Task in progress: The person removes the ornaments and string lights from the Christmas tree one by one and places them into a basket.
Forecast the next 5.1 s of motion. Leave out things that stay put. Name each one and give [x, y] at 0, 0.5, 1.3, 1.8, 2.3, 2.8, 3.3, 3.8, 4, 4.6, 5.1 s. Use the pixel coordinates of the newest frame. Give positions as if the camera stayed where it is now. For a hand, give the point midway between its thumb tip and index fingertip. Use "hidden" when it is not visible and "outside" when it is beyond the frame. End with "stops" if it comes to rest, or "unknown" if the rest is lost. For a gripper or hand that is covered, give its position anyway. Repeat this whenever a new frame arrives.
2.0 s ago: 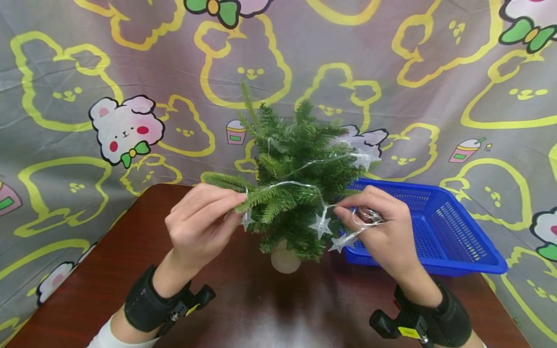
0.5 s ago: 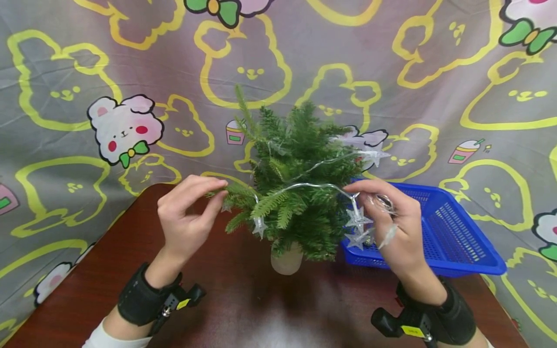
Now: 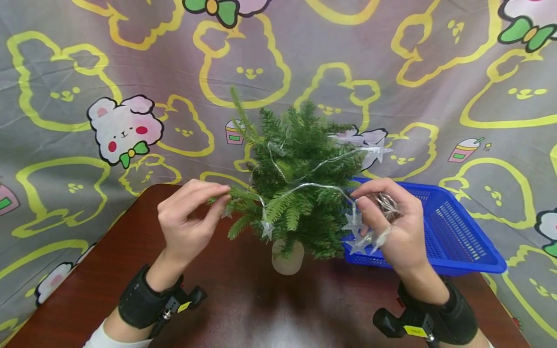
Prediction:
star string lights: [374, 209] [375, 210] [380, 207] [390, 208] [394, 210] [397, 211] [397, 208] [400, 208] [399, 209] [394, 211] [394, 212]
left hand: [227, 193] [229, 197] [232, 205] [239, 213] [246, 219] [250, 223] [252, 226] [253, 225] [242, 217] [231, 170] [253, 180]
right hand: [359, 196] [354, 206] [357, 198] [367, 195] [368, 196] [370, 192] [372, 190] [373, 201] [372, 203] [369, 206] [369, 207]

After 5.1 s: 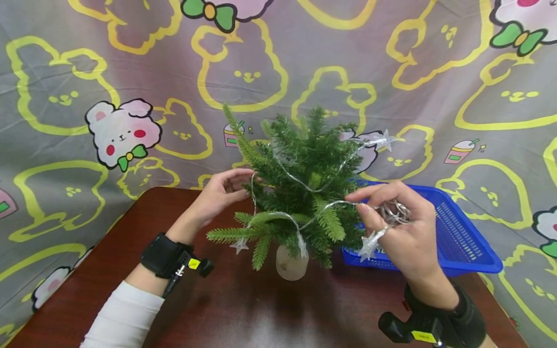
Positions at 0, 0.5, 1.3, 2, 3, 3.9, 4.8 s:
star string lights: [391, 214] [391, 214] [390, 212] [396, 207] [404, 209] [426, 220] [417, 229]
left hand: [251, 182] [251, 189] [243, 194] [238, 203] [239, 211] [244, 220] [249, 224]
right hand: [366, 209] [366, 209] [366, 207] [368, 193] [375, 193] [391, 193] [390, 204]

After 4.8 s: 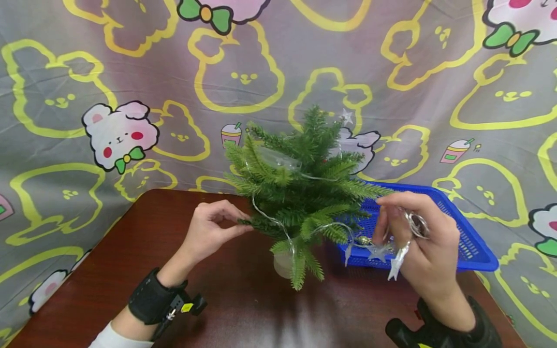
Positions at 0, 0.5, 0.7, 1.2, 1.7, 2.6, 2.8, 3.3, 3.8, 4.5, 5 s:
star string lights: [412, 227] [380, 230] [370, 231] [377, 229] [387, 229] [401, 235] [405, 237] [410, 241] [412, 234] [392, 232] [373, 242]
left hand: [247, 225] [247, 227] [248, 228] [252, 232] [257, 236] [261, 240] [262, 241] [265, 243] [270, 248] [277, 255] [277, 256]
right hand: [386, 203] [348, 227] [348, 228] [352, 220] [362, 217] [370, 220] [373, 223] [379, 229] [394, 225] [353, 237] [347, 242]

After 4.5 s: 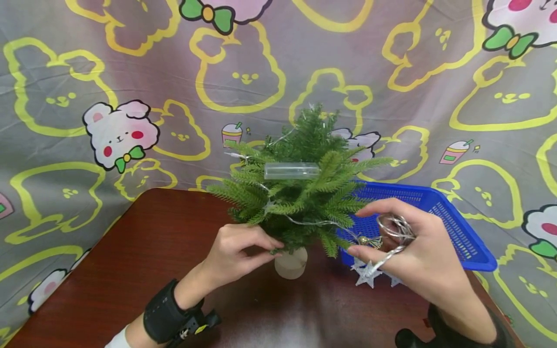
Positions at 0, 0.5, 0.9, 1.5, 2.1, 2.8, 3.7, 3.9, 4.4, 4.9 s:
star string lights: [393, 231] [375, 241] [378, 243] [383, 243] [372, 244] [372, 244] [392, 232] [396, 230] stops
left hand: [278, 254] [279, 256] [281, 257] [284, 257] [213, 203] [238, 204] [258, 233] [261, 236] [268, 240] [278, 246]
right hand: [354, 236] [349, 242] [358, 243] [364, 241] [344, 227] [336, 236] [359, 230] [362, 228] [364, 225] [369, 220]

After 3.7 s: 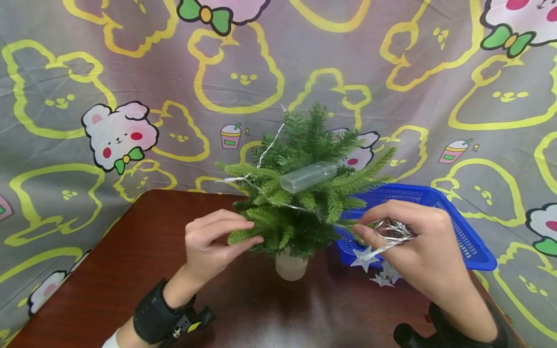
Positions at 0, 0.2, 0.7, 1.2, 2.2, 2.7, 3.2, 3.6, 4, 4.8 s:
star string lights: [391, 232] [395, 230] [397, 230] [394, 226] [379, 246] [376, 249] [375, 246] [374, 242] [380, 237] [392, 231]
left hand: [256, 233] [260, 236] [266, 240] [277, 246] [247, 231] [217, 189] [242, 196] [247, 201] [246, 203] [253, 217]
right hand: [357, 230] [361, 228] [363, 225] [368, 220] [343, 249] [342, 252] [344, 249] [344, 245] [345, 234] [360, 226]

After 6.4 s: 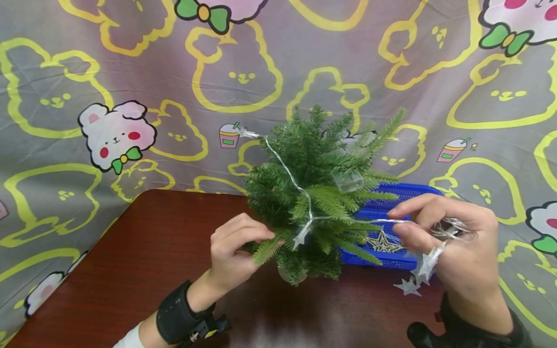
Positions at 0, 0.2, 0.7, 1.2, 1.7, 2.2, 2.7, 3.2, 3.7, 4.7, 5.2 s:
star string lights: [446, 231] [453, 232] [452, 231] [446, 215] [408, 221] [392, 227] [396, 228] [395, 228] [402, 224] [415, 225] [416, 225]
left hand: [276, 239] [277, 240] [280, 242] [283, 243] [277, 240] [236, 195] [246, 195] [250, 204] [255, 208] [257, 219] [258, 222]
right hand: [408, 233] [412, 233] [417, 234] [411, 213] [375, 219] [362, 220] [366, 224] [365, 223] [369, 220] [379, 209] [377, 210]

